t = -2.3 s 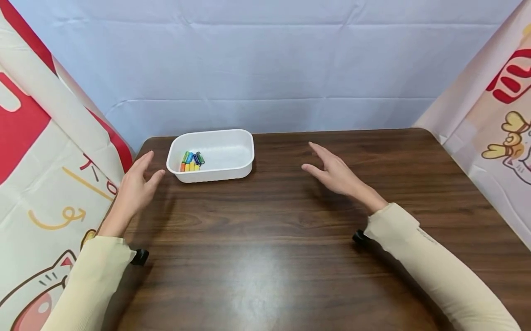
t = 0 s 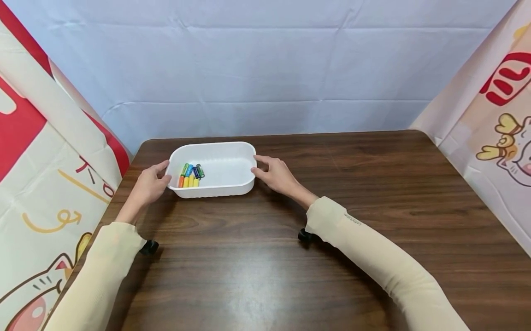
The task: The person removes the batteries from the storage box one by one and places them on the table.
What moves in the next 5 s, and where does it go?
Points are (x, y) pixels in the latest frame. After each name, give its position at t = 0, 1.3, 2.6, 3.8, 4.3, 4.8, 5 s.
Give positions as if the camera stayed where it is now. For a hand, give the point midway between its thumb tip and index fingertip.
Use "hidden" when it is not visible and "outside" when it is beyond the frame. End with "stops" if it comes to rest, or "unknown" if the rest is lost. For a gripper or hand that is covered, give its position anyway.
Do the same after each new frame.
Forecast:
white plastic storage box: (212, 169) (218, 203) (218, 209) stops
green and black battery: (200, 171) (200, 171) (200, 171) (200, 171) (203, 207) stops
left hand: (176, 168) (176, 203) (182, 213) stops
right hand: (259, 163) (270, 199) (259, 194) (213, 200) (210, 205) stops

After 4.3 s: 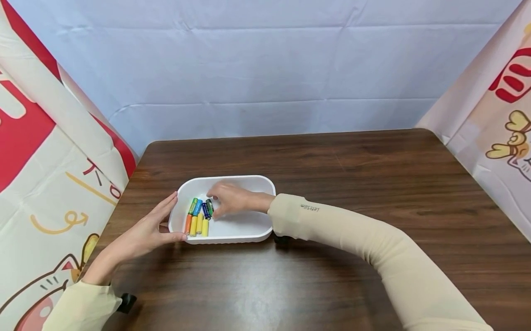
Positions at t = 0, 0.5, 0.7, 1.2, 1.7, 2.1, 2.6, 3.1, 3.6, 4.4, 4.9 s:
green and black battery: (210, 208) (210, 208) (210, 208) (214, 207) (226, 183) (264, 161) (295, 175) (292, 192) (291, 194) stops
right hand: (216, 206) (215, 209) (215, 209) (221, 211) (232, 188) (268, 168) (298, 179) (296, 194) (295, 195) (296, 195) (282, 179)

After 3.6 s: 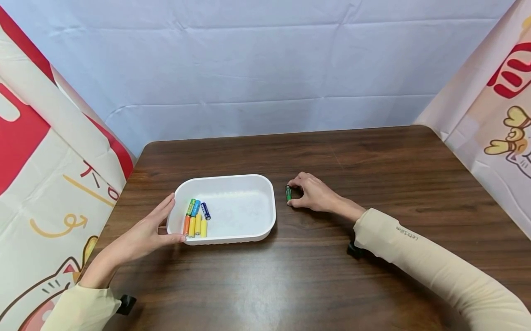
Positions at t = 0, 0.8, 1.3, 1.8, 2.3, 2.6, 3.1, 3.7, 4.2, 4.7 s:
dark blue battery: (206, 211) (206, 211) (206, 211) (206, 211) (206, 211) (206, 211) (204, 210) (205, 211) (210, 200) (234, 166)
right hand: (294, 194) (295, 194) (280, 179) (233, 185) (215, 205) (213, 207) (211, 210) (211, 212) (216, 205) (242, 171)

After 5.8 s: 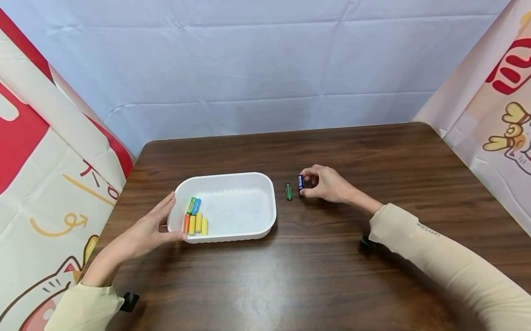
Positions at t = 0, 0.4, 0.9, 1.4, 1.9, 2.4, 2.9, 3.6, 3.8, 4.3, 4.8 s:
right hand: (306, 185) (304, 191) (303, 192) (303, 191) (302, 184) (256, 187) (218, 217) (211, 223) (211, 224) (212, 224) (219, 223)

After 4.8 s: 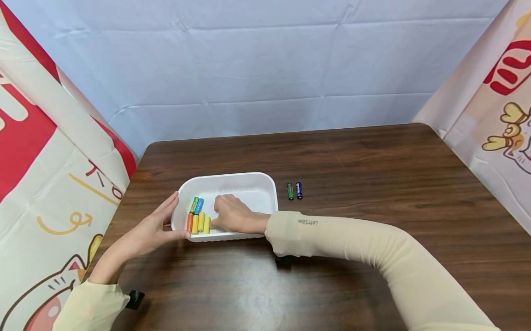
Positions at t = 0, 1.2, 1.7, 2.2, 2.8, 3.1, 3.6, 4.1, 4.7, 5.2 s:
yellow battery: (207, 224) (207, 223) (205, 222) (206, 222) (208, 219) (212, 209) (264, 162) (312, 180) (308, 189) (309, 189)
right hand: (222, 222) (222, 222) (217, 219) (216, 228) (217, 227) (223, 216) (271, 169) (318, 183) (315, 190) (315, 189)

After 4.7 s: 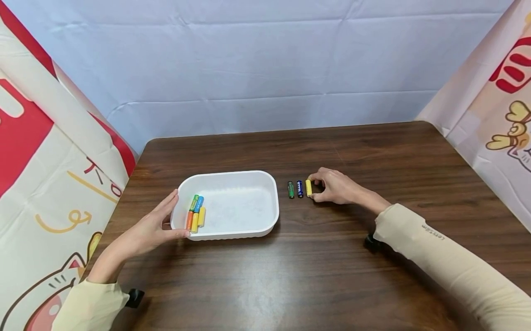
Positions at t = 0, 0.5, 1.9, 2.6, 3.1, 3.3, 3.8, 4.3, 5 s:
yellow battery: (202, 216) (202, 216) (202, 216) (202, 216) (203, 216) (203, 216) (208, 206) (251, 168) (323, 174)
right hand: (316, 189) (316, 187) (271, 185) (210, 215) (208, 219) (209, 219) (217, 211) (260, 173) (328, 175)

